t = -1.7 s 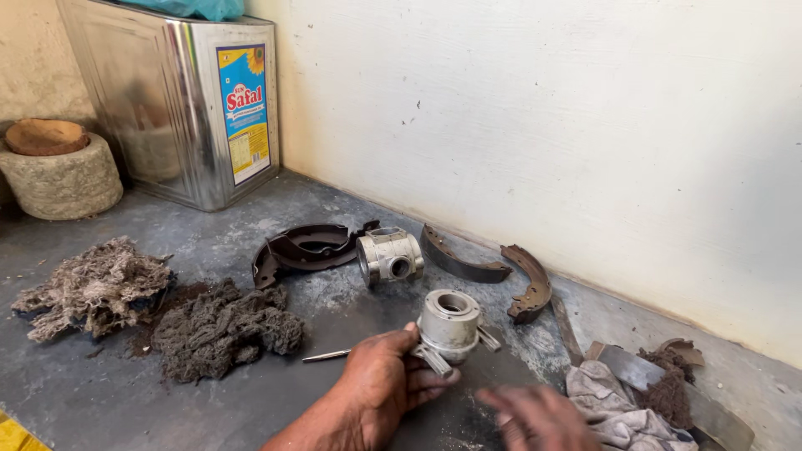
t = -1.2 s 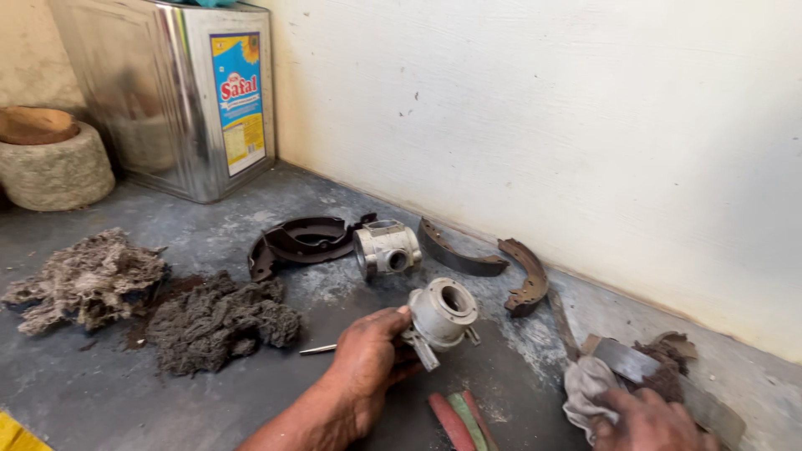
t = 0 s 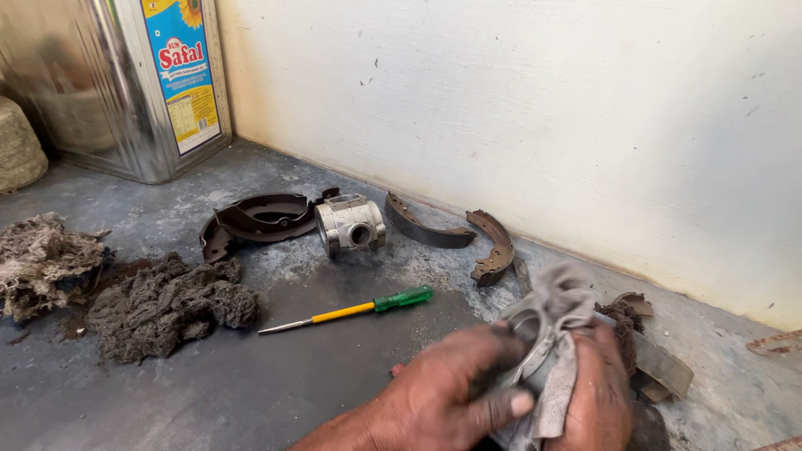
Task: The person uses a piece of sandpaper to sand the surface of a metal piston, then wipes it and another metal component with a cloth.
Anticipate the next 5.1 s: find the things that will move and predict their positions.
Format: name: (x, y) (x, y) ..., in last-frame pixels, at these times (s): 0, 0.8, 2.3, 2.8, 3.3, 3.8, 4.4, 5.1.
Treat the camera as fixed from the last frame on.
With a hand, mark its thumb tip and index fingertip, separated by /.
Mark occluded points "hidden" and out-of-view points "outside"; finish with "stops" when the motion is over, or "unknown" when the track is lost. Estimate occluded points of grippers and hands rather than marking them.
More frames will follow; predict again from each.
flanged round metal housing: (524, 357) (502, 359) (491, 372) (511, 350) (478, 347) (511, 376) (444, 298) (444, 296)
grey wiping cloth: (556, 345) (545, 342) (523, 352) (564, 358) (520, 325) (535, 344) (532, 366) (533, 374)
left hand: (530, 403)/(530, 365) (526, 411)/(525, 310) (501, 366)/(490, 323) (500, 363)/(496, 291) (441, 293)/(489, 308) (511, 342)/(522, 313) (416, 259)/(444, 254) (421, 260)/(439, 255)
right hand: (583, 334)/(582, 317) (570, 360)/(545, 343) (545, 349)/(541, 333) (556, 339)/(531, 327) (569, 331)/(575, 298) (564, 319)/(539, 308) (546, 365)/(573, 353) (525, 400)/(562, 401)

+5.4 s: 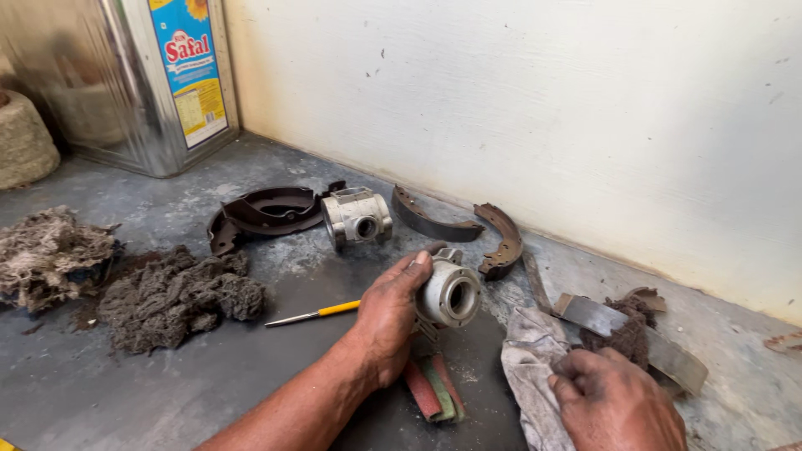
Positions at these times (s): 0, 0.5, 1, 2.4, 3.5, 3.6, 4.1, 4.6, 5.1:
flanged round metal housing: (447, 294) (456, 302) (480, 320) (484, 303) (512, 327) (516, 328) (497, 348) (520, 340) (515, 347)
grey wiping cloth: (536, 370) (567, 364) (515, 341) (544, 384) (509, 405) (510, 405) (510, 414) (538, 379) (550, 363)
left hand: (423, 255)/(443, 252) (432, 261)/(455, 256) (473, 292)/(478, 282) (469, 270)/(488, 309) (520, 329)/(503, 269) (524, 335)/(511, 266) (496, 298)/(505, 304) (500, 312)/(523, 267) (498, 323)/(483, 300)
right hand: (550, 377)/(560, 378) (635, 332)/(626, 332) (476, 372)/(494, 343) (588, 356)/(593, 337) (536, 337)/(535, 328) (537, 336)/(536, 320) (528, 357)/(535, 326) (557, 345)/(536, 320) (530, 352)/(530, 329)

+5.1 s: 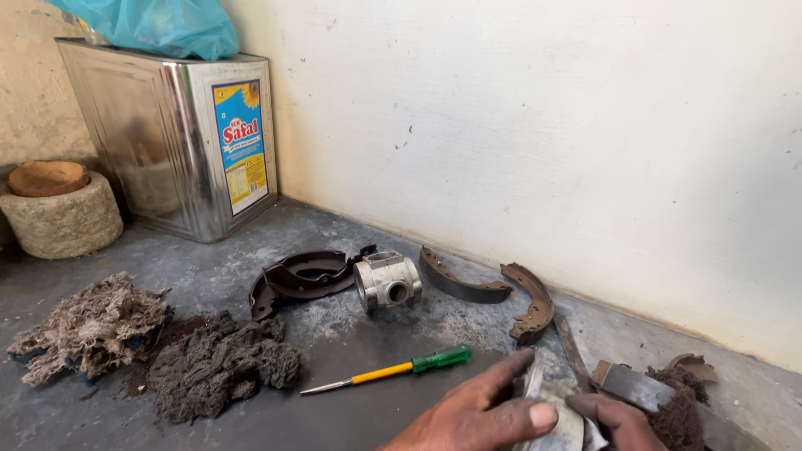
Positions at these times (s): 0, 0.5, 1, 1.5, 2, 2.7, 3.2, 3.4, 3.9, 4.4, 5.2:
flanged round metal housing: (554, 420) (515, 391) (553, 403) (558, 415) (574, 398) (583, 397) (599, 401) (569, 403) (572, 408) (543, 410) (521, 366)
cylindrical metal piston with side bore: (387, 282) (387, 282) (387, 282) (419, 282) (420, 283) (445, 330) (432, 328) (446, 336) (452, 345) (477, 369) (451, 348)
grey wiping cloth: (594, 436) (608, 437) outside stops
left hand: (535, 395)/(518, 367) (500, 381)/(475, 310) (577, 444)/(507, 300) (404, 306)/(419, 238) (396, 264)/(412, 273) (405, 308)/(455, 319) (403, 307)/(463, 318) (431, 327)/(462, 333) (400, 296)/(470, 323) (452, 323)/(491, 351) (411, 306)/(471, 330)
right hand: (571, 422)/(569, 396) (616, 428)/(621, 409) (582, 428)/(577, 397) (571, 437)/(575, 387) (553, 408)/(554, 373) (561, 398)/(566, 368) (564, 400)/(569, 371) (574, 405)/(577, 375) (567, 433)/(590, 375) (529, 443)/(555, 373) (523, 403)/(548, 312)

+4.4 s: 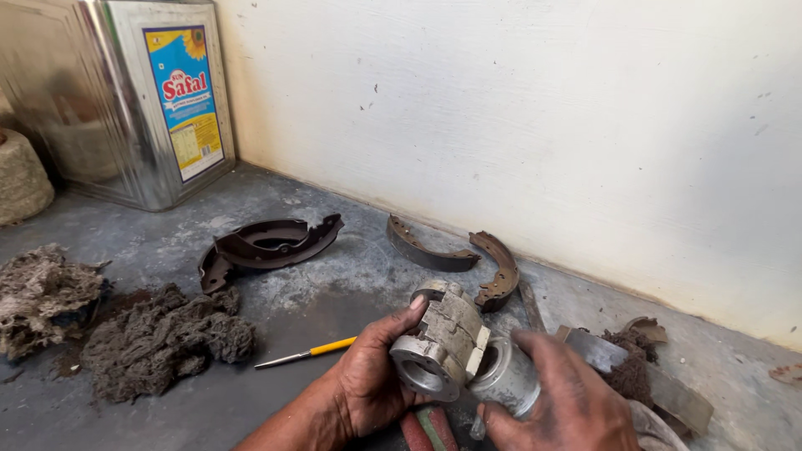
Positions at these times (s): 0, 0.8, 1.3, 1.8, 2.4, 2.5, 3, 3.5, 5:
flanged round metal housing: (506, 378) (485, 337) (494, 354) (474, 374) (534, 335) (530, 331) (514, 327) (489, 310) (472, 327)
cylindrical metal piston with side bore: (440, 341) (412, 319) (425, 319) (390, 307) (402, 313) (402, 313) (404, 316) (408, 319) (404, 326)
left hand: (415, 294)/(455, 321) (372, 277)/(436, 301) (392, 284)/(443, 298) (379, 292)/(421, 296) (401, 302)/(429, 309) (400, 303)/(426, 308) (405, 304)/(431, 310) (411, 304)/(436, 315) (410, 311)/(436, 314)
right hand: (491, 412)/(519, 342) (485, 374)/(514, 281) (492, 366)/(521, 317) (483, 387)/(489, 353) (574, 334)/(529, 320) (567, 333)/(528, 320) (548, 332)/(517, 317) (501, 336)/(495, 341) (469, 355)/(515, 295)

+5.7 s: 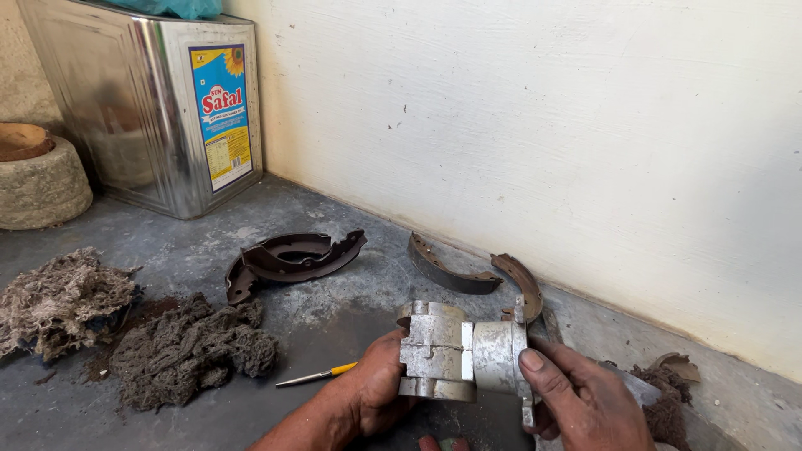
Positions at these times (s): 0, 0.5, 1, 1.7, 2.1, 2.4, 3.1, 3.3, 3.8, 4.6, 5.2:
flanged round metal housing: (501, 357) (514, 369) (518, 388) (550, 377) (546, 378) (570, 379) (510, 386) (507, 381) (497, 368) (545, 351) (547, 347)
cylindrical metal piston with side bore: (436, 352) (445, 369) (447, 374) (430, 360) (414, 336) (412, 336) (427, 364) (431, 368) (432, 363) (435, 344) (453, 353)
left hand: (435, 338)/(454, 336) (441, 351)/(461, 340) (455, 339)/(456, 310) (419, 322)/(442, 321) (400, 309)/(428, 318) (400, 308)/(435, 315) (419, 323)/(451, 343) (427, 335)/(460, 354) (432, 333)/(465, 350) (418, 318)/(461, 332) (439, 338)/(468, 345)
right hand: (541, 343)/(538, 351) (547, 352)/(540, 361) (539, 396)/(534, 350) (594, 377)/(548, 362) (596, 384)/(550, 361) (636, 364)/(568, 359) (562, 355)/(520, 351) (560, 356)/(530, 352) (544, 342)/(515, 333) (580, 354)/(556, 341) (576, 349)/(535, 336)

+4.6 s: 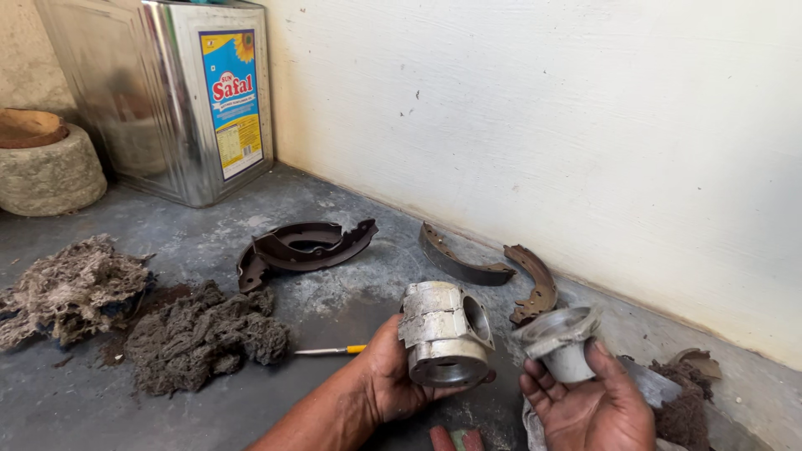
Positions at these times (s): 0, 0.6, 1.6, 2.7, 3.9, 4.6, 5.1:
flanged round metal housing: (559, 342) (561, 337) (529, 331) (566, 327) (523, 341) (543, 349) (546, 347)
cylindrical metal piston with side bore: (445, 333) (464, 343) (457, 341) (500, 339) (460, 338) (446, 325) (448, 326)
green and yellow screwdriver: (357, 350) (357, 362) (308, 391) (308, 391) (308, 391) hidden hidden
left hand: (427, 306)/(472, 321) (449, 327)/(478, 335) (440, 324)/(479, 335) (436, 283)/(472, 321) (464, 311)/(463, 306) (444, 296)/(449, 298) (430, 277)/(461, 303)
right hand: (596, 345)/(570, 331) (592, 340)/(548, 326) (545, 356)/(550, 334) (566, 349)/(546, 333) (510, 363)/(540, 309) (604, 344)/(529, 321) (611, 350)/(533, 318)

